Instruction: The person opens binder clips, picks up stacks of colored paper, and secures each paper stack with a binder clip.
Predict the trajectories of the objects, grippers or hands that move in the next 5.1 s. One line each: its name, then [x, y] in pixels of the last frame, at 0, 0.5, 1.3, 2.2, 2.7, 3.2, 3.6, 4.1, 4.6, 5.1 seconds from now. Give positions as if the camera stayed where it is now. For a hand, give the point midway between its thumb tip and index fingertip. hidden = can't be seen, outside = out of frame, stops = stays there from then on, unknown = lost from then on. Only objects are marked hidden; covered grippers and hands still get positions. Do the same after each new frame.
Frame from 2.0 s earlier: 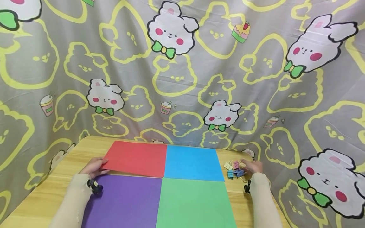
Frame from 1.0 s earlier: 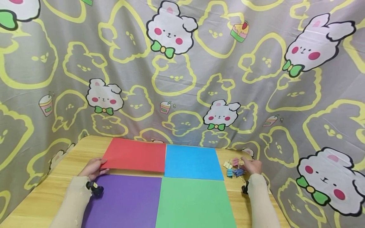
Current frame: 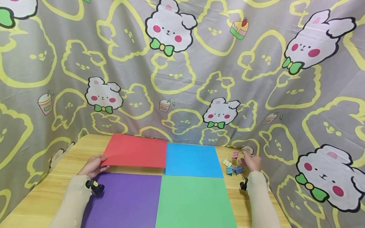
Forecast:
red paper stack: [136, 151] [138, 150] [142, 149] [146, 150] [149, 152] [151, 153] [152, 154] [154, 155] stops
pink binder clip: [235, 155] [234, 153] [228, 151] [222, 152] [218, 152] [214, 154] [213, 155] [211, 157] [212, 155] [208, 154]
left hand: [107, 158] [109, 157] [113, 155] [116, 156] [117, 157] [119, 158] [119, 159] [122, 159] [123, 159] [125, 158]
right hand: [245, 155] [244, 153] [236, 151] [231, 152] [227, 153] [223, 155] [222, 155] [220, 155] [219, 155] [216, 153]

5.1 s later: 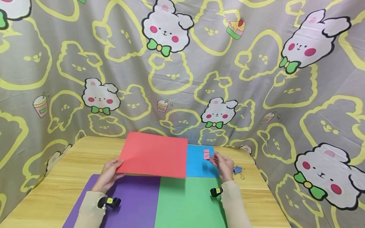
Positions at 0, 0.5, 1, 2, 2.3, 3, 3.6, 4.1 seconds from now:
red paper stack: [155, 155] [156, 154] [158, 155] [161, 156] stops
pink binder clip: [206, 154] [203, 154] [200, 154] [196, 155] stops
left hand: [123, 160] [124, 160] [126, 160] [128, 160] stops
right hand: [215, 153] [212, 154] [209, 154] [205, 154] [204, 154] stops

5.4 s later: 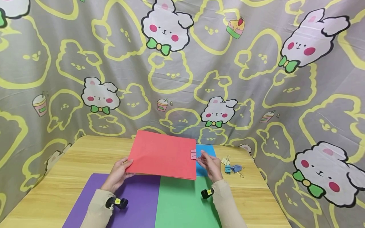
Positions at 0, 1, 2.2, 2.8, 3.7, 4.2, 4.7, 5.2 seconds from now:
right hand: [202, 154] [202, 154] [203, 152] [201, 151] [197, 155] [196, 156] stops

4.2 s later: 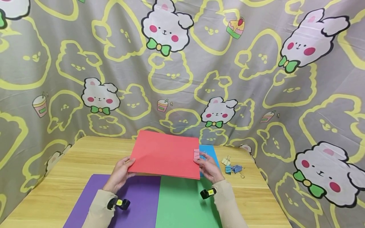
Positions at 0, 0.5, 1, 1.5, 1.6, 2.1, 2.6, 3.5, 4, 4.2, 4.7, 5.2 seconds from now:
red paper stack: [167, 155] [166, 156] [163, 156] [159, 152] [158, 152] [149, 150] [142, 151] [133, 158] stops
pink binder clip: [197, 155] [197, 154] [195, 154] [190, 149] [189, 149] [180, 147] [172, 147] [161, 153] stops
left hand: [134, 158] [134, 158] [131, 156] [128, 152] [126, 152] [119, 151] [111, 152] [104, 158] [102, 158] [101, 160] [97, 156] [98, 156]
right hand: [197, 156] [197, 157] [194, 157] [190, 152] [189, 151] [181, 149] [172, 149] [162, 156] stops

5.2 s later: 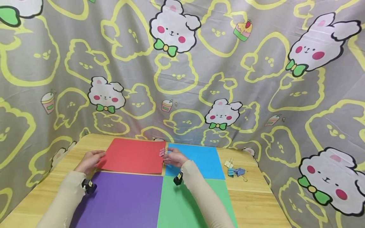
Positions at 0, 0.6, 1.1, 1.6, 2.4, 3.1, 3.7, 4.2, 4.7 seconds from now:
left hand: [102, 154] [104, 153] [104, 155] [94, 170] [99, 182] [97, 183] stops
right hand: [165, 154] [167, 154] [175, 154] [206, 155] [246, 165] [248, 176] stops

